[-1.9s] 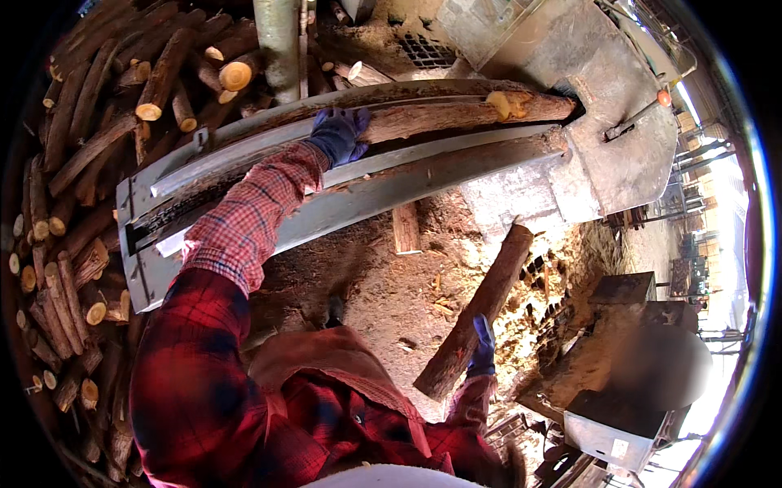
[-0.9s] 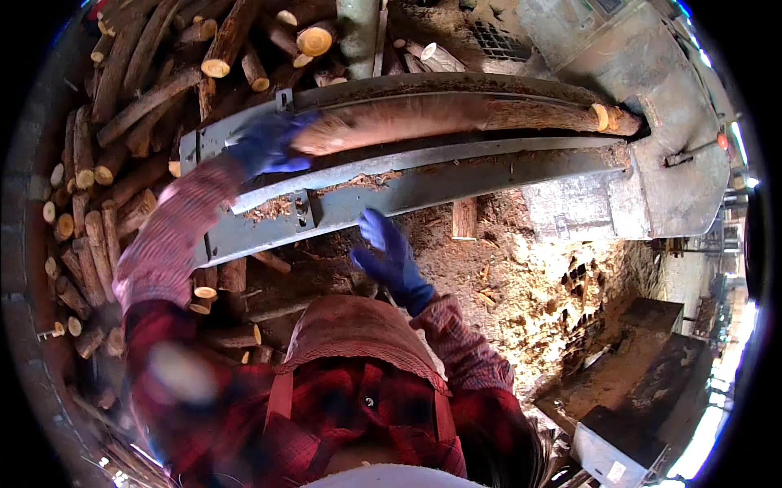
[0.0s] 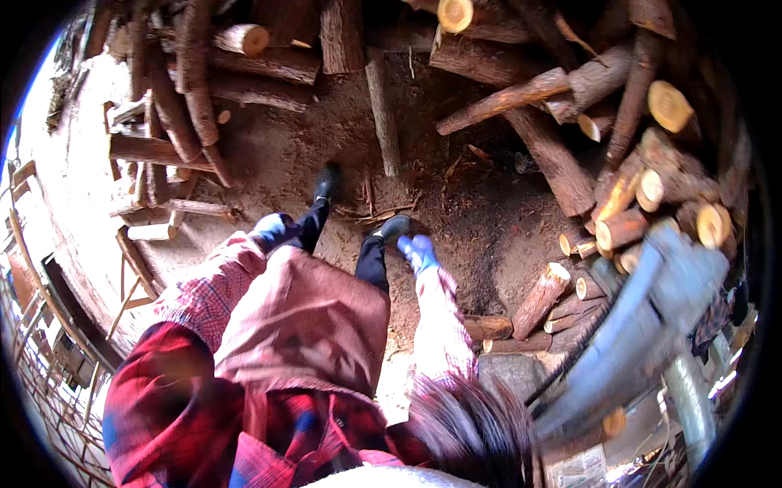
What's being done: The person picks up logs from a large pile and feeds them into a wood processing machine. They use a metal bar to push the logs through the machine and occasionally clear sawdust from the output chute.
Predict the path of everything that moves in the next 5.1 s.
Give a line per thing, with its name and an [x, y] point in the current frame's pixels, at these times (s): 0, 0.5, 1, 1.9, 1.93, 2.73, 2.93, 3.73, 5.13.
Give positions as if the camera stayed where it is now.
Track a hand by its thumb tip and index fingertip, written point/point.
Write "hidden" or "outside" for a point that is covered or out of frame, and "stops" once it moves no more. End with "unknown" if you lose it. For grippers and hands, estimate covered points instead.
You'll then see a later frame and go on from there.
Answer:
grey-barked log: [382, 116] [388, 124] [280, 179] [583, 460] [586, 445] outside outside hidden hidden
slim orange-brown log: [503, 101] [504, 110] [399, 252] outside outside [582, 471] [612, 455] [672, 351] [614, 409]
left hand: [314, 221]/[303, 222] [400, 135]/[394, 129] [287, 197]/[297, 170] [600, 410]/[617, 425] [598, 397]/[615, 412] [577, 466]/[586, 441] [628, 449]/[617, 434] [570, 410]/[581, 345] [341, 171]/[334, 163]
right hand: [406, 236]/[412, 232] [487, 110]/[484, 111] [392, 287]/[389, 286] [455, 487]/[464, 480] outside/[465, 483] [554, 476]/[561, 454] [557, 476]/[593, 458] [620, 374]/[649, 358] [663, 325]/[677, 311]

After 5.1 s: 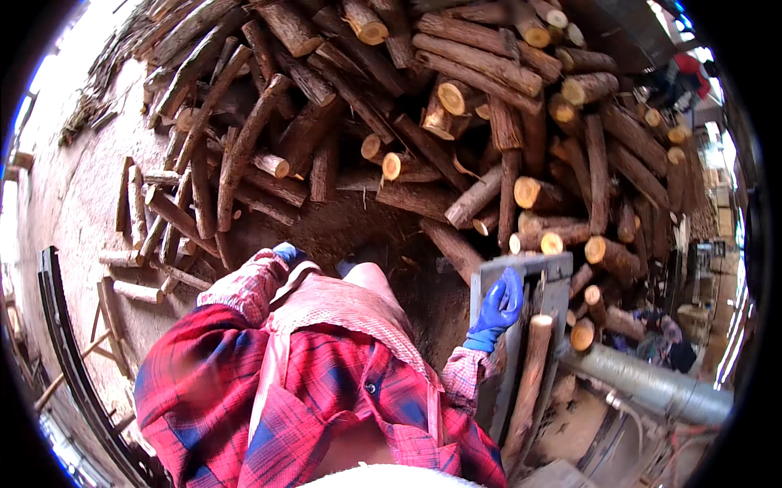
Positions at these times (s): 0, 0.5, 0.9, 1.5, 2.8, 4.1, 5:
slim flaky-barked log: [352, 100] [352, 100] [358, 105] [597, 242] [556, 341] outside outside
thick brown log: [592, 165] [592, 165] [592, 165] [592, 165] [592, 165] [561, 179] [580, 320]
left hand: [305, 266]/[300, 262] [355, 140]/[353, 135] [372, 110]/[375, 112] [513, 244]/[530, 236] [538, 257]/[560, 249] [553, 143]/[552, 152] [551, 226]/[599, 235]
right hand: [502, 283]/[510, 273] [479, 271]/[491, 265] [472, 275]/[483, 275] [566, 254]/[568, 243] [540, 280]/[560, 281] [577, 197]/[568, 179] [601, 311]/[602, 317]

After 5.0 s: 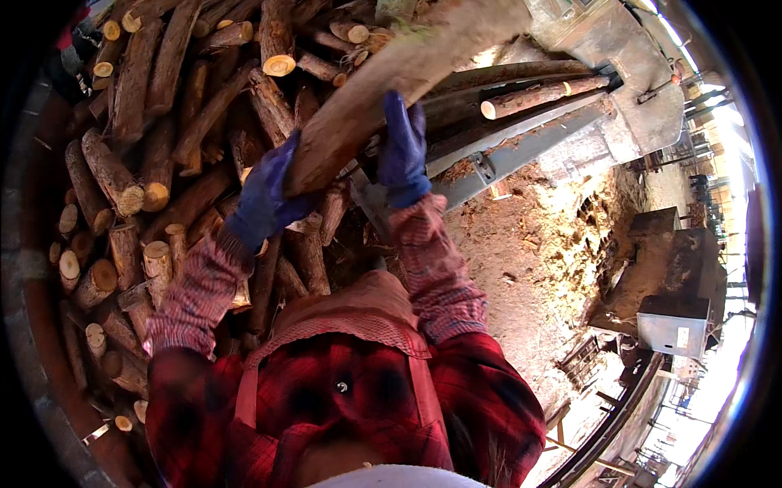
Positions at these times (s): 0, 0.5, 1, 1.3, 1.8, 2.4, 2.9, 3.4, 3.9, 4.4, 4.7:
thick brown log: [391, 85] [440, 126] [468, 122] stops
knotty pinkish-brown log: [214, 110] [214, 110] [218, 101] [237, 143] [363, 112] [514, 121] [487, 53] [508, 32] [524, 36] [523, 60] [494, 97]
left hand: [317, 199]/[299, 132] [371, 160]/[365, 119] [206, 159]/[193, 146] [240, 180]/[247, 168] [385, 248]/[336, 205] [533, 190]/[507, 169] [495, 132]/[470, 116] [525, 91]/[494, 78] [533, 93]/[504, 76] [483, 138]/[464, 92] [436, 140]/[441, 110]
right hand: [401, 101]/[399, 83] [382, 212]/[384, 199] [391, 224]/[388, 207] [375, 225]/[376, 209] [366, 139]/[347, 128] [530, 125]/[504, 125] [567, 10]/[559, 6] outside [529, 30]/[518, 26] [536, 67]/[519, 57] [530, 134]/[524, 114]

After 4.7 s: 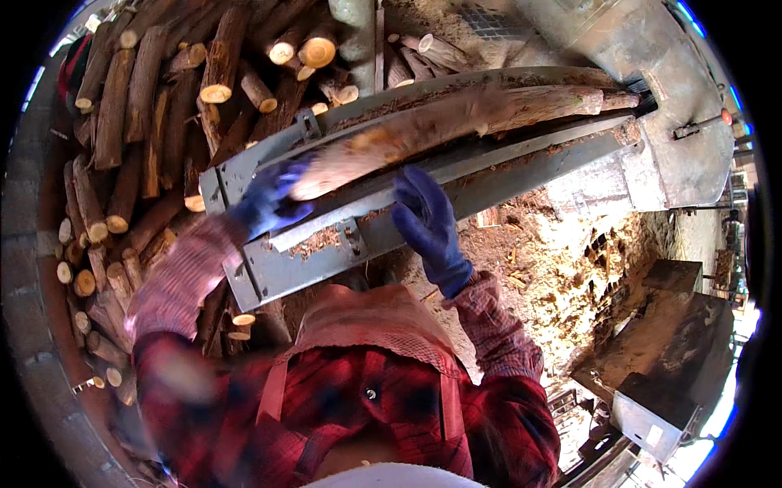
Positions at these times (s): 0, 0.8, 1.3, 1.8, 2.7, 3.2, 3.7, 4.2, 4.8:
knotty pinkish-brown log: [391, 140] [419, 132] [419, 132] [419, 132] [419, 132] [419, 132] hidden hidden hidden
dark brown log: [194, 165] [194, 165] [194, 165] [182, 170] [350, 112] [535, 104] stops
rough log with peeled patch: [210, 139] [210, 139] [210, 139] [210, 139] [210, 139] [210, 139] [219, 131] [157, 158] [413, 102]
left hand: [304, 204]/[310, 167] [270, 350]/[266, 350] [210, 213]/[216, 214] [180, 166]/[194, 174] [244, 224]/[239, 159] [241, 165]/[227, 138] [239, 118]/[227, 125] [152, 135]/[161, 123] [304, 241]/[343, 178]
right hand: [397, 215]/[416, 173] [284, 266]/[273, 247] [187, 247]/[185, 224] [182, 214]/[194, 194] [286, 179]/[322, 145] [368, 244]/[400, 243] [365, 240]/[392, 242] [188, 190]/[207, 163] [403, 125]/[381, 95]

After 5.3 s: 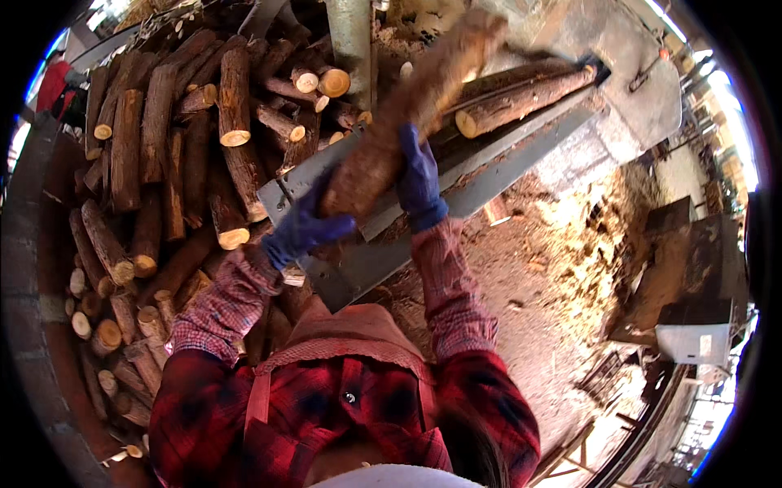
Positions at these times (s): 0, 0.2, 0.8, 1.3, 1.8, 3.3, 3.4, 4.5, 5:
rough log with peeled patch: [403, 122] [417, 105] [469, 126] [469, 126] [469, 126] [469, 126] [469, 126] hidden hidden
stout brown log: [297, 73] [297, 73] [297, 73] [303, 84] [243, 151] [455, 219] stops
thick rough-barked log: hidden hidden hidden hidden hidden hidden hidden [258, 112] [308, 178]
left hand: [351, 225]/[339, 166] [342, 201]/[334, 141] [312, 111]/[320, 110] [299, 89]/[308, 92] [202, 183]/[217, 172] [295, 101]/[300, 99] [297, 98]/[301, 97] [254, 124]/[264, 117] [266, 283]/[242, 220]
right hand: [408, 133]/[397, 118] [413, 144]/[426, 116] [463, 221]/[482, 222] [466, 231]/[484, 232] [314, 135]/[320, 125] [478, 238]/[487, 238] [480, 242]/[489, 243] [447, 220]/[475, 217] [310, 170]/[306, 157]

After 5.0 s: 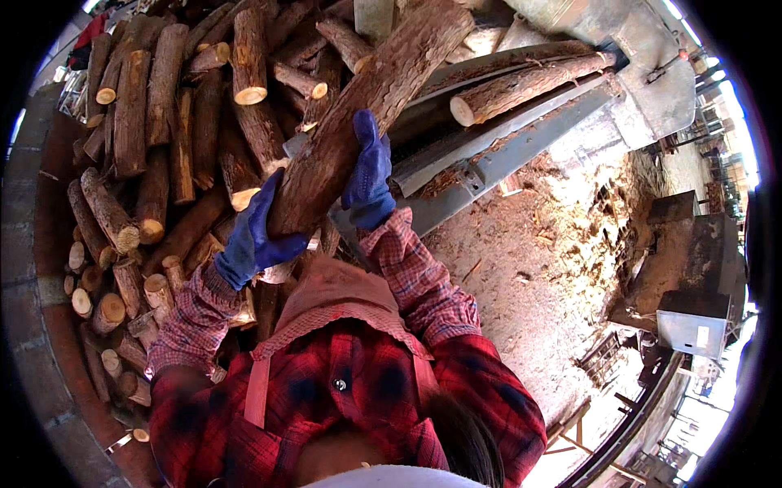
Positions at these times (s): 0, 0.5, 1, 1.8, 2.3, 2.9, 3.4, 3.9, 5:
thick rough-barked log: [360, 122] [435, 129] [463, 73] stops
thick log with orange scar: [249, 55] [249, 55] [249, 55] [260, 46] [299, 39] [299, 39] [299, 39] [299, 39] hidden
brown log with knot: [299, 81] [299, 81] [299, 81] [299, 81] [297, 77] [254, 111] [323, 109] [423, 116] [464, 107]
left hand: [304, 236]/[279, 166] [352, 200]/[360, 146] [263, 96]/[268, 99] [248, 69]/[255, 70] [306, 77]/[290, 85] [253, 110]/[264, 112] [309, 244]/[270, 185] [359, 176]/[360, 142] [306, 371]/[303, 369]
right hand: [363, 114]/[354, 102] [467, 176]/[481, 170] [486, 192]/[505, 190] [494, 208]/[518, 207] [491, 197]/[512, 201] [468, 152]/[494, 149] [346, 108]/[326, 94] [440, 179]/[453, 160] [292, 151]/[301, 134]

